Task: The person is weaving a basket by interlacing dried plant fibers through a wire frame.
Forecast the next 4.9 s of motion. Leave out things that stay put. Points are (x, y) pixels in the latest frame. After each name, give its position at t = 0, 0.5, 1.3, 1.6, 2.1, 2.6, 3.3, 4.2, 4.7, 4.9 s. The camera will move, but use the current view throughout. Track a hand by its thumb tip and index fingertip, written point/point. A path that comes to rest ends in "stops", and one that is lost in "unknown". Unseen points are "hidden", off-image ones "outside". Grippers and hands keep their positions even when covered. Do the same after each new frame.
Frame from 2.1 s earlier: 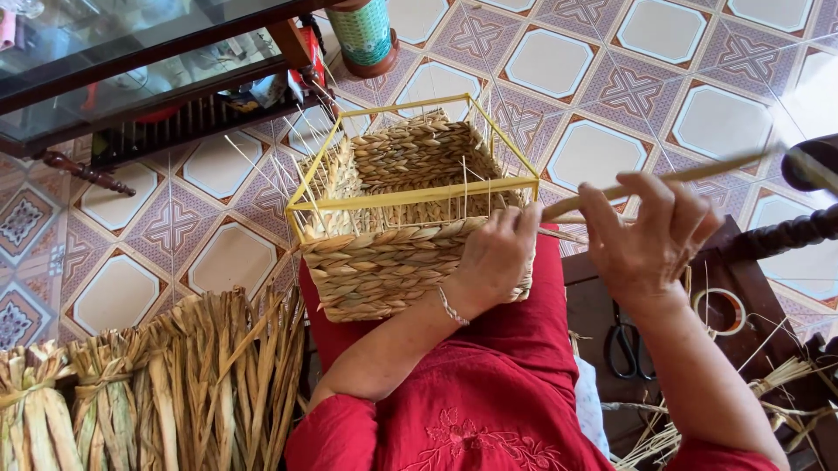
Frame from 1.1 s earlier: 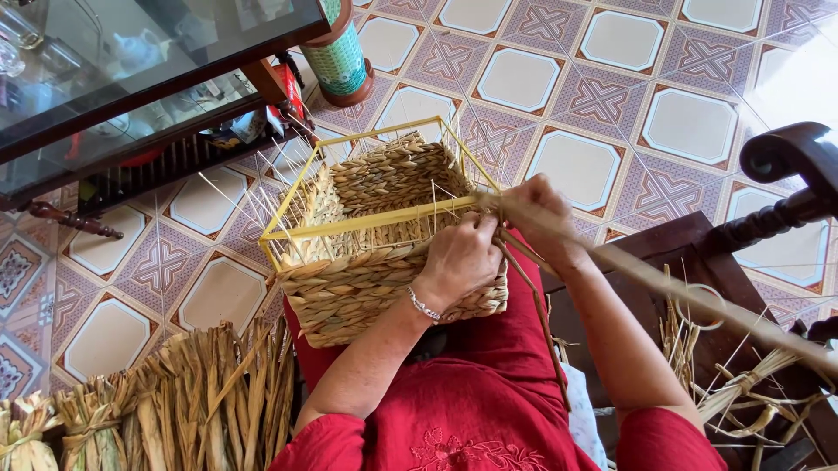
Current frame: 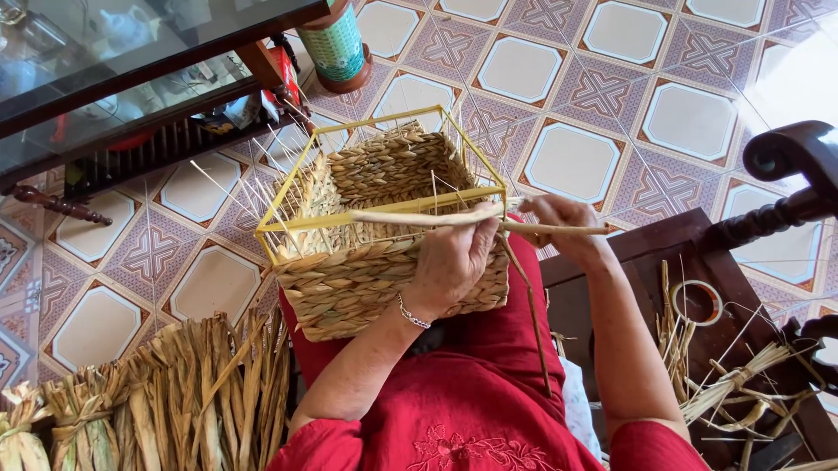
woven basket with yellow wire frame: (382, 229) (385, 226) (385, 224) (387, 227) (393, 229) (347, 230) (290, 243) (348, 202) stops
long pale dried fiber strand: (474, 220) (545, 211) (593, 216) (596, 228) (642, 234) (511, 231) (277, 279) (319, 299) (325, 311) (314, 315)
thin brown dried fiber strand: (536, 307) (536, 307) (536, 307) (531, 241) (533, 200) (489, 200) (228, 194) (300, 182) (250, 239) (265, 241)
left hand: (497, 224)/(494, 201) (482, 221)/(459, 186) (497, 218)/(493, 220) (498, 214)/(492, 225) (519, 212)/(498, 227) (450, 207)/(437, 224) (137, 271)/(134, 272) (222, 240)/(209, 233) (243, 247)/(249, 232) (241, 251)/(244, 229)
right hand: (533, 204)/(525, 203) (605, 202)/(574, 201) (564, 259)/(576, 257) (542, 250)/(539, 228) (543, 194)/(541, 188) (518, 188)/(500, 206) (407, 182)/(413, 183) (415, 188)/(413, 165) (257, 241)/(262, 232) (271, 236)/(291, 236)

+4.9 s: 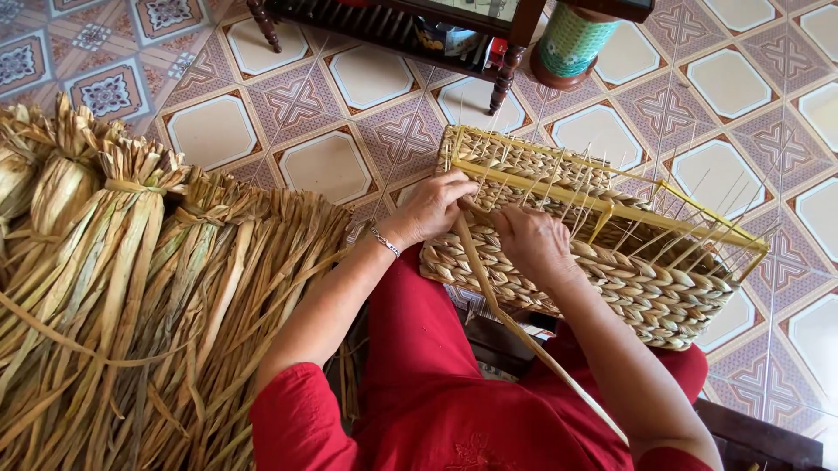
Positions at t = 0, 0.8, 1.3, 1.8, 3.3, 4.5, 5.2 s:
woven basket with yellow wire frame: (587, 242) (590, 241) (594, 239) (590, 242) (574, 247) (591, 245) (603, 246)
thin brown dried fiber strand: (487, 215) (491, 205) (568, 245) (513, 225) (504, 231) (545, 261) hidden
long tan dried fiber strand: hidden hidden hidden hidden (327, 262) (637, 223) (626, 283)
left hand: (452, 202)/(475, 189) (477, 212)/(474, 193) (482, 196)/(478, 186) (373, 231)/(371, 223) (297, 249)/(282, 244) (483, 212)/(480, 202) (487, 215)/(487, 205)
right hand: (495, 215)/(506, 226) (505, 211)/(506, 210) (495, 218)/(507, 218) (506, 222)/(517, 221) (495, 236)/(499, 227) (676, 232)/(680, 225) (498, 227)/(507, 225)

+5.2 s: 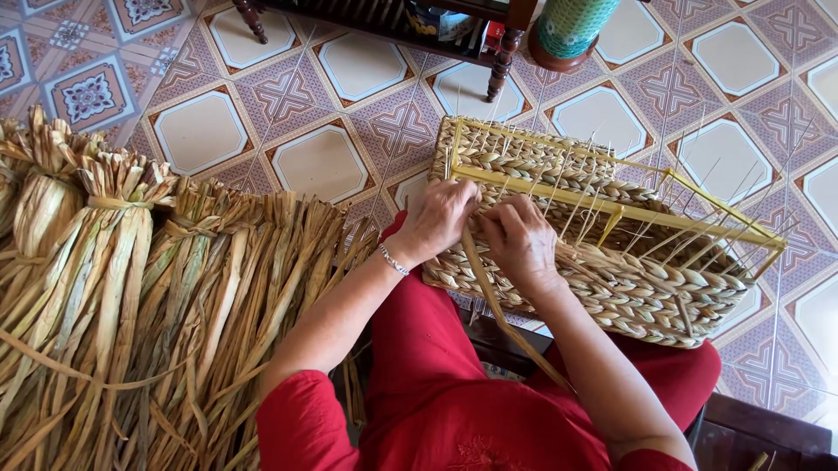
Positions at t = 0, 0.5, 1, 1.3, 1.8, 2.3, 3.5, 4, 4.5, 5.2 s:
long pale dried fiber strand: (504, 324) (514, 241) (659, 238) (642, 258) hidden hidden hidden hidden hidden hidden
long tan dried fiber strand: (615, 272) (638, 270) (542, 266) (533, 265) hidden hidden hidden hidden hidden hidden
left hand: (474, 207)/(473, 196) (485, 200)/(492, 201) (497, 221)/(497, 195) (477, 212)/(477, 217) (496, 195)/(506, 190) (496, 229)/(516, 216) (512, 209)/(511, 199) (524, 213)/(524, 213) (515, 213)/(509, 223) (502, 212)/(505, 220)
right hand: (484, 219)/(494, 217) (515, 251)/(522, 250) (534, 202)/(544, 205) (512, 214)/(540, 217) (511, 255)/(534, 239) (549, 221)/(549, 209) (537, 241)/(548, 233) (564, 265)/(573, 256) (574, 275)/(583, 272) (575, 280)/(583, 278)

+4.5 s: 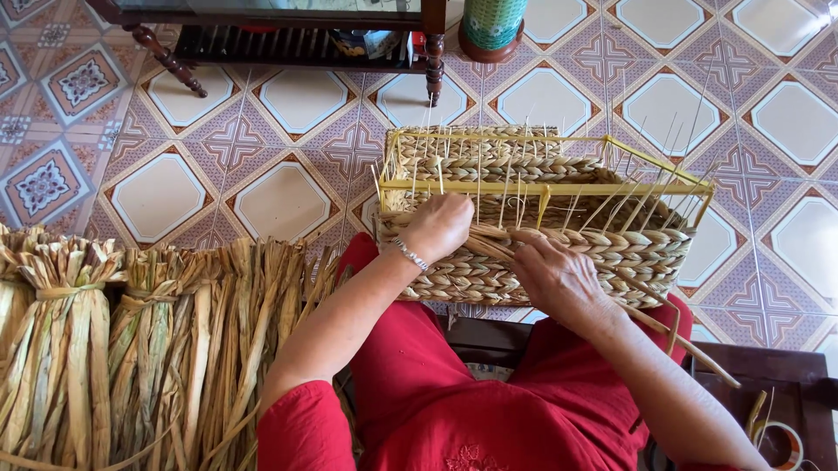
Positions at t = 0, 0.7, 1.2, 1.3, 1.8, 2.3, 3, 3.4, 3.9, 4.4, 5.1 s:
left hand: (458, 212)/(456, 223) (449, 213)/(454, 220) (469, 218)/(463, 220) (467, 222)/(469, 213) (470, 249)/(455, 239) (463, 230)/(462, 227) (466, 209)/(460, 209) (462, 216)/(451, 200) (412, 243)/(408, 226) (448, 245)/(461, 220) (464, 231)/(464, 208)
right hand: (516, 263)/(524, 258) (520, 268)/(527, 264) (519, 259)/(528, 255) (518, 255)/(527, 250) (499, 202)/(505, 204) (511, 217)/(523, 216) (494, 235)/(509, 234) (482, 264)/(490, 232) (484, 261)/(488, 231) (488, 257)/(491, 231) (492, 260)/(492, 234)

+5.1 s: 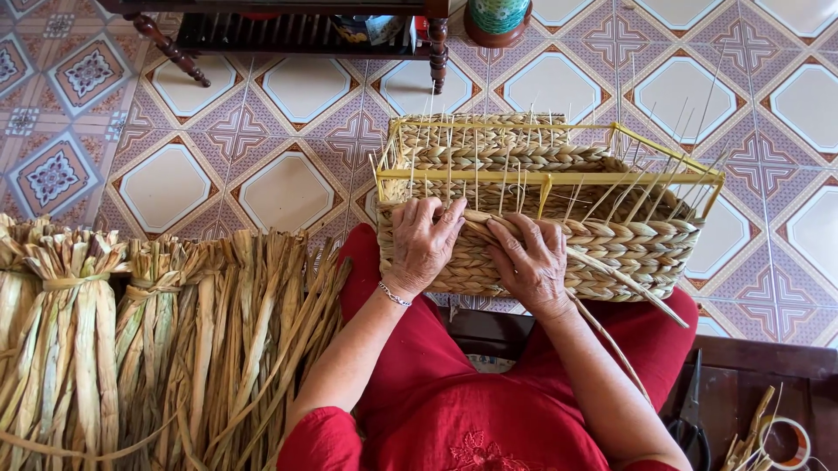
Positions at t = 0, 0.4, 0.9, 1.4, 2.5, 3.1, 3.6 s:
woven basket with yellow wire frame: (540, 209) (536, 212) (534, 210) (528, 207) (503, 212) (533, 217) (563, 222)
thin pale stick: hidden hidden hidden hidden outside outside (751, 283)
left hand: (463, 220)/(463, 196) (464, 222)/(461, 213) (456, 207)/(454, 213) (463, 204)/(460, 205) (437, 201)/(429, 200) (467, 204)/(465, 199) (468, 218)/(464, 199)
right hand: (492, 249)/(491, 221) (490, 254)/(488, 228) (500, 221)/(506, 215) (528, 240)/(547, 238) outside outside (731, 257)/(729, 237)

